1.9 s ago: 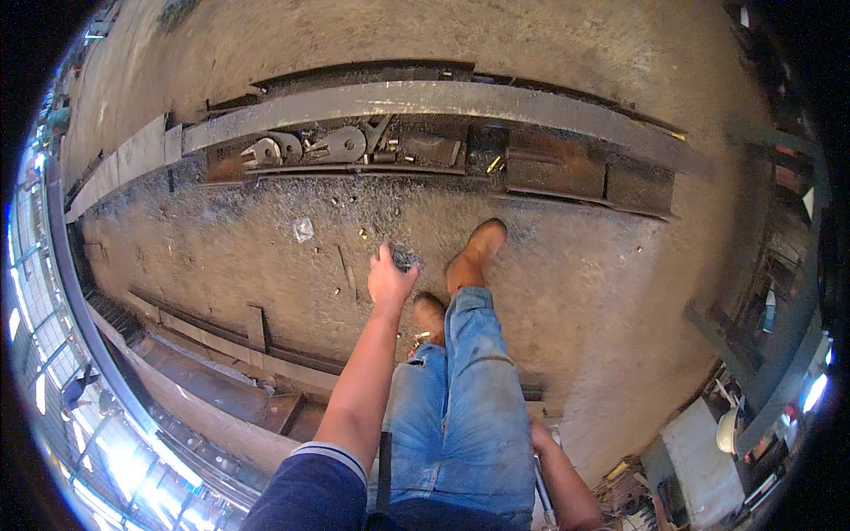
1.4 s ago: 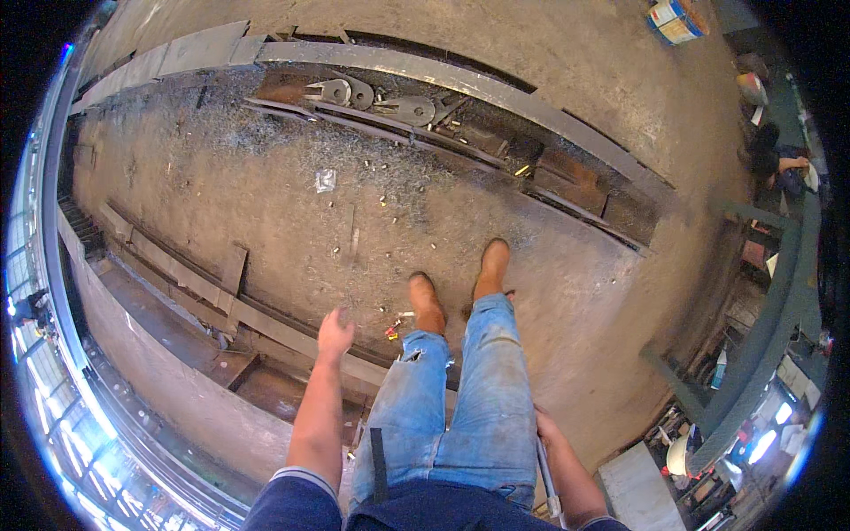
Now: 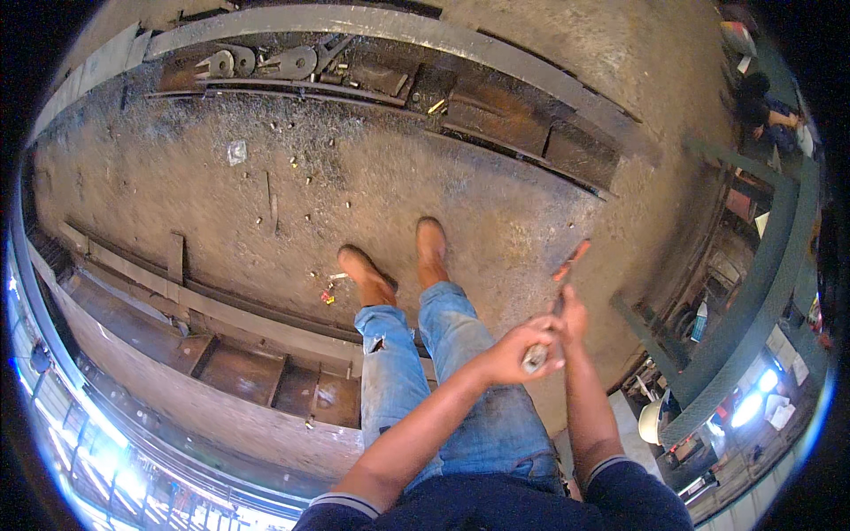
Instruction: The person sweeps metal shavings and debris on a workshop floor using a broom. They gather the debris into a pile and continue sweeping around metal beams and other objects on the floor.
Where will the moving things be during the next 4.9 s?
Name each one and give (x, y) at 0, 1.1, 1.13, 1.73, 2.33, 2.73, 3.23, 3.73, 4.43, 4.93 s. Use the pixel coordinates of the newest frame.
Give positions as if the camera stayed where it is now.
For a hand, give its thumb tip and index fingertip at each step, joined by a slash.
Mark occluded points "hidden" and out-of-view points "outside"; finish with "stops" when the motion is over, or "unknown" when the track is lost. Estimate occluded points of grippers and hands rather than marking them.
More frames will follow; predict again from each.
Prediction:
broom with orange head and metal handle: (556, 311) (521, 357) (527, 350) (449, 326) (547, 306) (352, 354) (470, 328) (341, 411) (549, 366) (523, 423)
pile of metal shavings: (303, 133) (303, 133) (303, 133) (303, 133) (303, 133) (308, 173) (281, 233) (299, 291) (294, 120) (294, 120)
left hand: (560, 364)/(547, 356) (501, 431)/(489, 432) (513, 405)/(501, 409) (421, 435)/(432, 431) (537, 349)/(527, 358) (382, 484)/(380, 481) (440, 374)/(442, 383) outside/(346, 529) (571, 421)/(562, 426) (553, 494)/(546, 496)
right hand: (555, 302)/(560, 293) (526, 341)/(529, 326) (536, 335)/(540, 321) (450, 296)/(452, 285) (559, 283)/(555, 277) (364, 313)/(361, 304) (489, 299)/(492, 295) (348, 373)/(353, 365) (546, 324)/(547, 321) (497, 395)/(501, 388)

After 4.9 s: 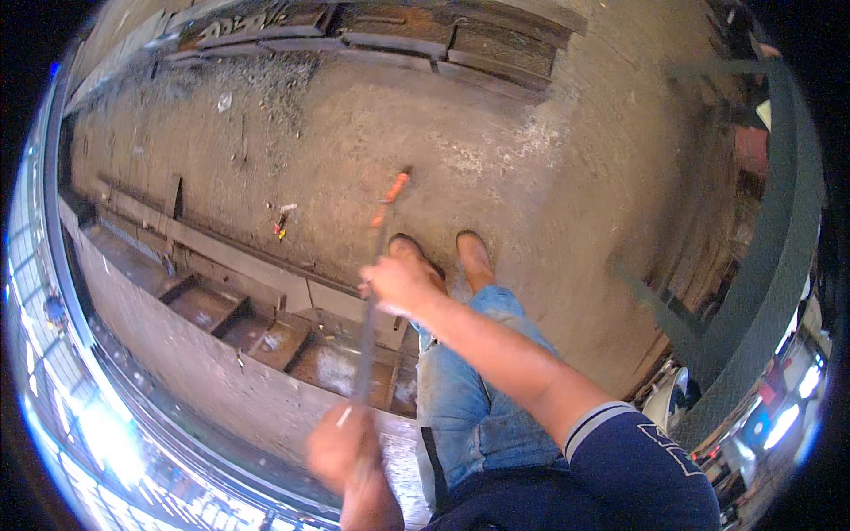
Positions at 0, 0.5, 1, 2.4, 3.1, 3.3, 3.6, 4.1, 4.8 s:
broom with orange head and metal handle: (369, 312) (353, 331) (420, 390) (493, 399) (352, 384) (303, 366) (315, 382) (288, 295) (232, 228)
left hand: (377, 446)/(370, 448) (343, 462)/(350, 463) (345, 487)/(352, 477) (477, 443)/(465, 451) (337, 449)/(333, 452) (358, 472)/(345, 470) (288, 463)/(290, 463) (252, 395)/(258, 400) (141, 273)/(154, 296)
right hand: (371, 295)/(377, 286) (503, 311)/(510, 298) (491, 331)/(505, 306) (504, 379)/(510, 371) (373, 352)/(373, 349) (318, 335)/(315, 330) (350, 343)/(351, 337) (333, 267)/(334, 266) (286, 222)/(290, 217)

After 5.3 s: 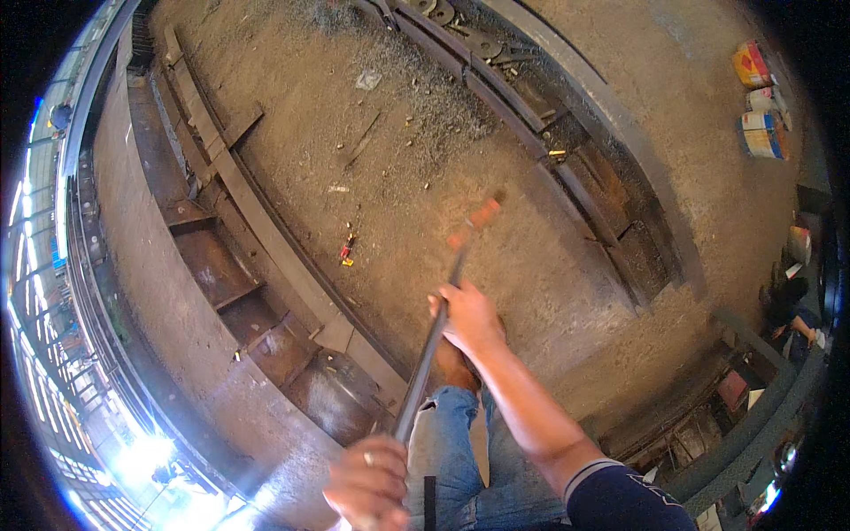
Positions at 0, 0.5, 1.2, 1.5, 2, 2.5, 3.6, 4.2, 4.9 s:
broom with orange head and metal handle: (434, 335) (434, 197) (383, 149) (285, 141) (319, 121) (345, 184) (251, 48) (203, 39) (333, 168)
pile of metal shavings: (438, 117) (438, 117) (438, 117) (387, 93) (391, 86) (299, 71) stops
left hand: (412, 513)/(399, 503) (333, 185)/(345, 207) (283, 148)/(285, 163) (160, 199)/(182, 221) (232, 153)/(238, 169) (203, 191)/(222, 204) (188, 108)/(189, 139) (143, 112)/(146, 125) (268, 222)/(259, 218)
right hand: (435, 301)/(443, 295) (471, 192)/(486, 186) (438, 154)/(445, 153) (342, 144)/(347, 138) (364, 105)/(366, 102) (425, 195)/(440, 187) (375, 133)/(398, 109) (427, 220)/(450, 205) (347, 186)/(353, 182)

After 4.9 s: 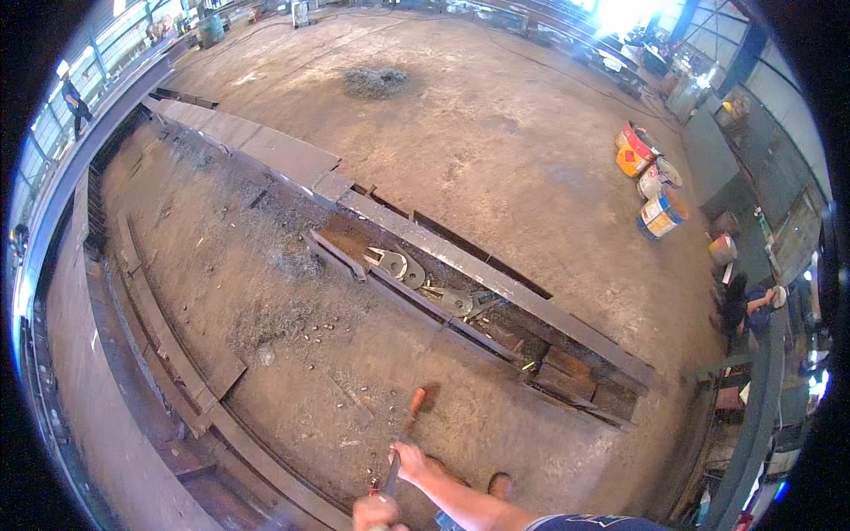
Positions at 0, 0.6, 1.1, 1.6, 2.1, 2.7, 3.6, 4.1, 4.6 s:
broom with orange head and metal handle: (396, 458) (430, 486) (381, 452) (370, 439) (415, 471) (424, 443) (633, 461) (614, 463) (571, 447)
left hand: (407, 526)/(399, 525) (391, 494)/(392, 500) outside (439, 523)/(422, 527) (389, 493)/(395, 502) (476, 509)/(470, 516) (699, 464)/(692, 459) (608, 482)/(596, 473) outside
right hand: (389, 456)/(390, 450) (443, 479)/(449, 479) (376, 450)/(379, 444) (366, 421)/(365, 423) (414, 454)/(414, 452) (429, 445)/(431, 421) (619, 467)/(608, 459) (666, 464)/(661, 462) (598, 451)/(602, 446)

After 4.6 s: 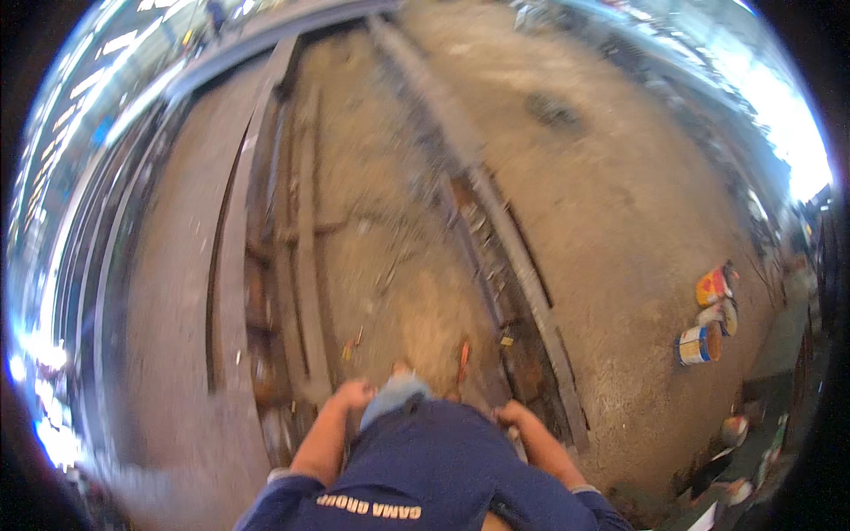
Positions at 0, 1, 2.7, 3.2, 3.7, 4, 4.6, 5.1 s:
broom with orange head and metal handle: (481, 396) (364, 389) (423, 366) (411, 213) (414, 291) (414, 202) (360, 284) (369, 260)
pile of metal shavings: (381, 219) (381, 219) (381, 219) (371, 216) (350, 219) (349, 210) (343, 219) (343, 219)
red and yellow wrapper: (349, 349) (349, 349) (349, 349) (394, 197) (400, 203) stops
left hand: (375, 393)/(367, 389) (346, 448)/(347, 451) (465, 447)/(466, 448) (487, 385)/(490, 388) (454, 361)/(457, 363) (452, 359)/(454, 362) (407, 368)/(409, 371) (385, 381)/(389, 382)
right hand: (494, 416)/(500, 419) (384, 385)/(391, 384) (425, 375)/(428, 374) (417, 220)/(415, 219) (421, 277)/(422, 283) (422, 204)/(418, 206) (360, 289)/(362, 292) (381, 251)/(381, 254)

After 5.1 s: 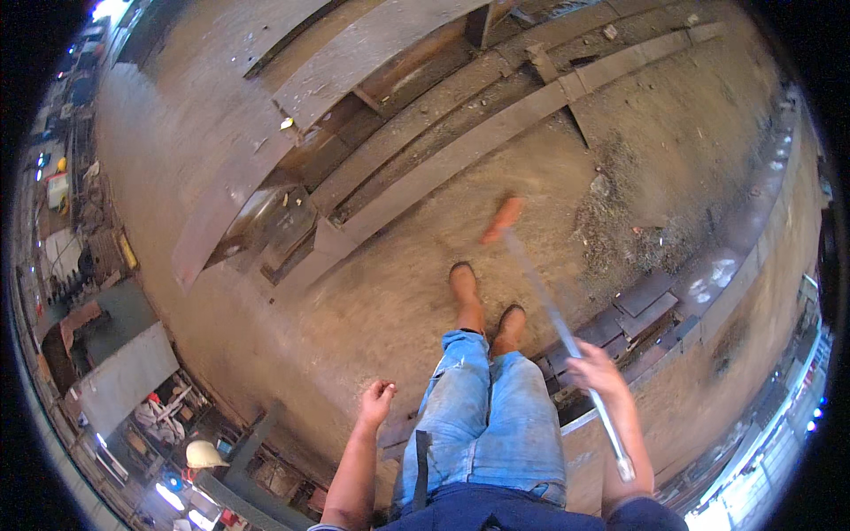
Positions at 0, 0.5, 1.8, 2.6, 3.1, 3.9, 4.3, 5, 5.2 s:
broom with orange head and metal handle: (558, 325) (634, 303) (619, 269) (627, 294) (590, 295) (489, 315) (631, 226) (688, 187) (667, 223)
pile of metal shavings: (614, 212) (635, 213) (681, 180) (681, 180) (667, 212) (637, 248) (687, 197) (732, 147) (739, 179)
clear plastic scrap: (600, 186) (600, 186) (600, 186) (600, 186) (600, 186) (600, 186) (633, 164) (681, 131) hidden
left hand: (391, 386)/(392, 384) (370, 364)/(373, 365) (506, 307)/(494, 304) (561, 251)/(554, 245) (432, 172)/(424, 173) (453, 276)/(448, 267) (457, 214)/(450, 214) (423, 237)/(416, 234) (450, 245)/(442, 245)
right hand: (571, 361)/(568, 347) (624, 312)/(624, 303) (624, 287)/(617, 279) (628, 309)/(623, 304) (562, 356)/(573, 346) (421, 392)/(424, 391) (589, 272)/(580, 278) (661, 225)/(653, 231) (628, 275)/(620, 281)

